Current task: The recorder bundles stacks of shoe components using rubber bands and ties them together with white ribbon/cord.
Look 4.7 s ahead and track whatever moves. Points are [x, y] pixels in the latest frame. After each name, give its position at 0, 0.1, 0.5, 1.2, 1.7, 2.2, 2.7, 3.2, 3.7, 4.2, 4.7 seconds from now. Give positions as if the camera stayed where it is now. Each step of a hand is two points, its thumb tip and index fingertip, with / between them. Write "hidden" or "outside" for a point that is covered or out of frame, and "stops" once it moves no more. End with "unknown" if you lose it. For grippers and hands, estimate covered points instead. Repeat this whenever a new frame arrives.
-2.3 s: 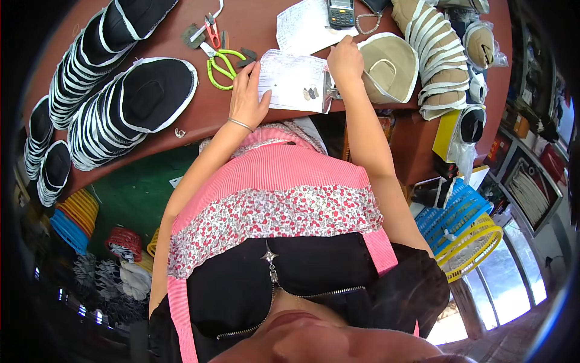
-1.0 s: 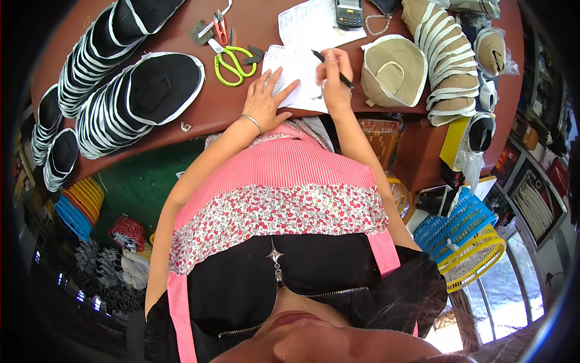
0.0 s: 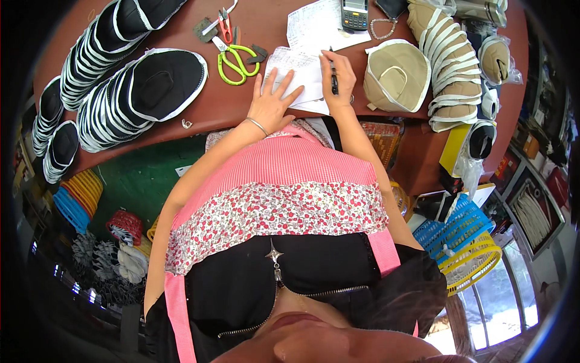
clipped pad of paper slips: [302, 78] [302, 79] [311, 80] [309, 87] [313, 93] [314, 88] [314, 84] [316, 81] [306, 84] [308, 71] [310, 54]
black pen: [333, 74] [339, 78] [331, 91] [326, 94] [337, 96] [355, 100] [357, 97] [358, 95] [339, 54] hidden hidden
handheld barcode scanner: [354, 14] [354, 14] [354, 14] [354, 14] [354, 14] [354, 14] [354, 14] [354, 14] [354, 14] outside [308, 82]
white paper slip with shoe picture: hidden hidden hidden hidden hidden hidden hidden hidden hidden [299, 65] [287, 50]
left hand: [290, 116]/[304, 87] [290, 117]/[304, 86] [298, 117]/[302, 87] [298, 126]/[306, 95] [290, 87]/[285, 59] [283, 77]/[271, 73] [278, 79]/[273, 67] [275, 69]/[257, 59] [295, 95]/[288, 80] [285, 74]/[297, 56] [293, 52]/[303, 49]
right hand: [324, 58]/[325, 54] [330, 64]/[330, 59] [311, 88]/[328, 73] [312, 89]/[326, 74] [327, 85]/[335, 76] [347, 104]/[352, 105] [337, 97]/[347, 97] [337, 98]/[348, 96] [337, 63]/[342, 53] [338, 9]/[369, 5] [295, 108]/[320, 79]

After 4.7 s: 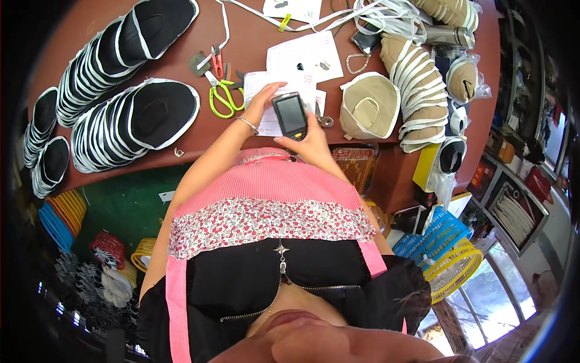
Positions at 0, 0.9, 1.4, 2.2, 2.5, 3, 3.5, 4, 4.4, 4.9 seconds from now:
handheld barcode scanner: [291, 117] [284, 129] [282, 131] [304, 137] [305, 135] [304, 137] [306, 123] [326, 57] stops
white paper slip with shoe picture: [272, 85] [274, 90] [274, 90] [278, 95] [278, 96] [267, 98] [255, 100] [255, 102] [254, 109] [214, 74]
left hand: [277, 88]/[285, 84] [285, 107]/[290, 102] [283, 128]/[290, 105] [284, 125]/[292, 111] [281, 136]/[288, 118] unknown
right hand: [279, 140]/[301, 112] [284, 127]/[280, 125] [294, 121]/[275, 126] [304, 144]/[296, 132] [306, 140]/[295, 131] [305, 142]/[295, 132] [303, 126]/[304, 116] [326, 60]/[338, 49] [288, 110]/[288, 108] [232, 52]/[228, 46]

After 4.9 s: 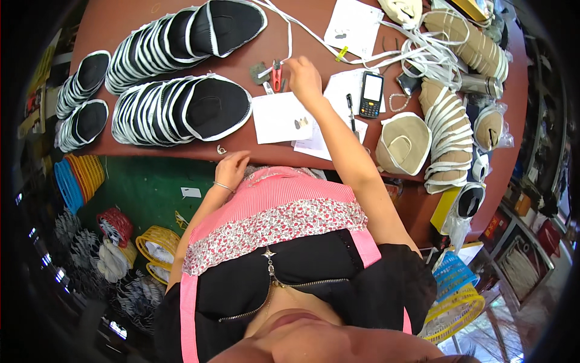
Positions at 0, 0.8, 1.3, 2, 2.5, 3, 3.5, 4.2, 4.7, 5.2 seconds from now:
stack of black white-edged shoe uppers: [179, 111] [179, 111] [171, 109] [178, 118] [178, 119] [190, 119] [186, 110] [167, 113] [170, 117] [165, 125]
long white ribbon: [290, 38] [245, 26] [209, 11] [225, 10] [205, 30] [211, 29] [222, 28] [164, 106] [190, 42] [194, 40]
left hand: [248, 161]/[247, 151] [285, 133]/[286, 115] [164, 124]/[140, 110] [152, 119]/[153, 114] [164, 116]/[175, 119] [180, 105]/[199, 106] [176, 98]/[175, 99] [118, 115]/[117, 109] [121, 129]/[136, 126] [124, 140]/[140, 140]
right hand: [290, 70]/[287, 64] [234, 80]/[234, 77] [191, 105]/[181, 106] [201, 118]/[193, 117] [199, 120]/[193, 124] [218, 114]/[217, 115] [211, 95]/[243, 82] [168, 110]/[166, 104] [153, 120]/[159, 119] [156, 135]/[157, 140]

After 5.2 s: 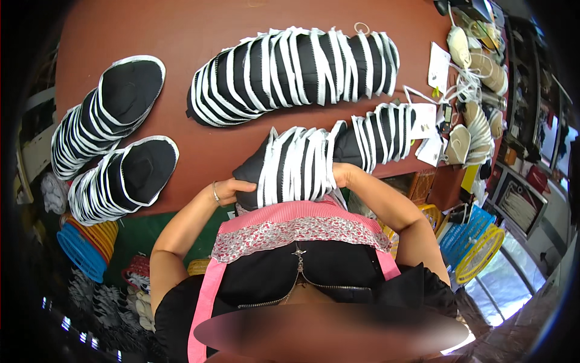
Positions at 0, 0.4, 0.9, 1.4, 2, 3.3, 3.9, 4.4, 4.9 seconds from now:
stack of black white-edged shoe uppers: [313, 159] [304, 154] [304, 150] [316, 142] [309, 155] stops
stack of black white-edged shoe uppers: [294, 71] [294, 71] [294, 71] [294, 71] [294, 71] [286, 90] [281, 95] [287, 82] [318, 68]
long white ribbon: [412, 92] [415, 93] [436, 106] [428, 116] [417, 122] [397, 82] [397, 82] [203, 156] [318, 84]
left hand: [253, 187]/[268, 180] [231, 140]/[248, 146] [203, 157]/[214, 152] [198, 155]/[204, 151] [160, 148]/[162, 146] [222, 81]/[225, 69] [201, 117]/[214, 102] [185, 92]/[181, 82] [286, 56]/[292, 38]
right hand: [302, 171]/[292, 175] [302, 152]/[288, 155] [324, 158]/[314, 155] [349, 151]/[365, 134] [380, 132]/[392, 125] [274, 90]/[270, 90] [274, 82]/[266, 86] [262, 83]/[254, 84] [321, 72]/[321, 69]

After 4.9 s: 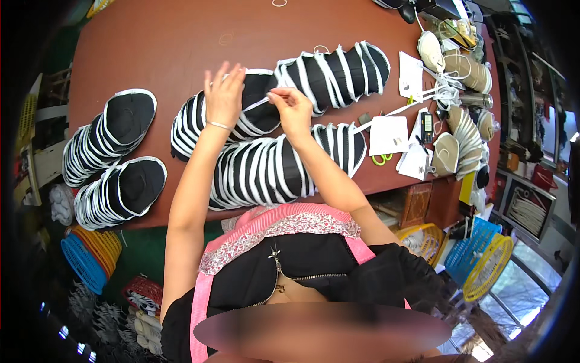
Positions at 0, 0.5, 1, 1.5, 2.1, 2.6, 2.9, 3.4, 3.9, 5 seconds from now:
stack of black white-edged shoe uppers: [276, 93] [284, 87] [279, 97] [277, 105] [281, 105] [276, 106] [276, 106] [272, 102] [260, 103] [267, 96]
long white ribbon: [257, 103] [287, 79] [271, 85] [278, 74] [391, 86] [387, 83] [386, 84] [381, 79] [381, 80] [343, 80]
left hand: [241, 84]/[244, 69] [258, 94]/[256, 93] [259, 112]/[259, 113] [268, 102]/[270, 100] [294, 110]/[296, 88] [298, 107]/[285, 77] [287, 95]/[287, 84] [271, 91]/[288, 86] [240, 93]/[241, 83] [305, 96]/[299, 93]
right hand: [271, 94]/[272, 92] [356, 62]/[372, 57] [307, 84]/[301, 96] [348, 85]/[324, 86] [344, 116]/[316, 103] [342, 110]/[318, 101] [335, 111]/[315, 104] [339, 95]/[314, 85] [293, 91]/[284, 99] [312, 92]/[318, 89]

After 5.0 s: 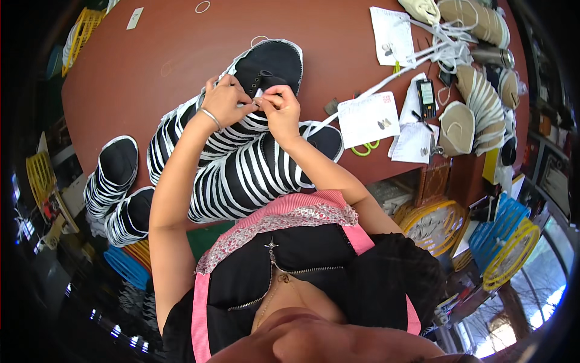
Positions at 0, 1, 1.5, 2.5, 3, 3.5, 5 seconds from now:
long white ribbon: [259, 96] [309, 92] [292, 89] [286, 95] [277, 104] [296, 99] [282, 84]
left hand: [252, 107]/[247, 104] [274, 143]/[279, 139] [269, 136]/[272, 131] [258, 129]/[256, 125] [249, 80]/[243, 92] [283, 122]/[263, 114] [247, 120]/[258, 113]
right hand: [259, 99]/[267, 93] [295, 102]/[292, 104] [287, 131]/[283, 130] [272, 157]/[274, 158] [241, 141]/[232, 121] [318, 154]/[313, 146] [263, 129]/[262, 130]

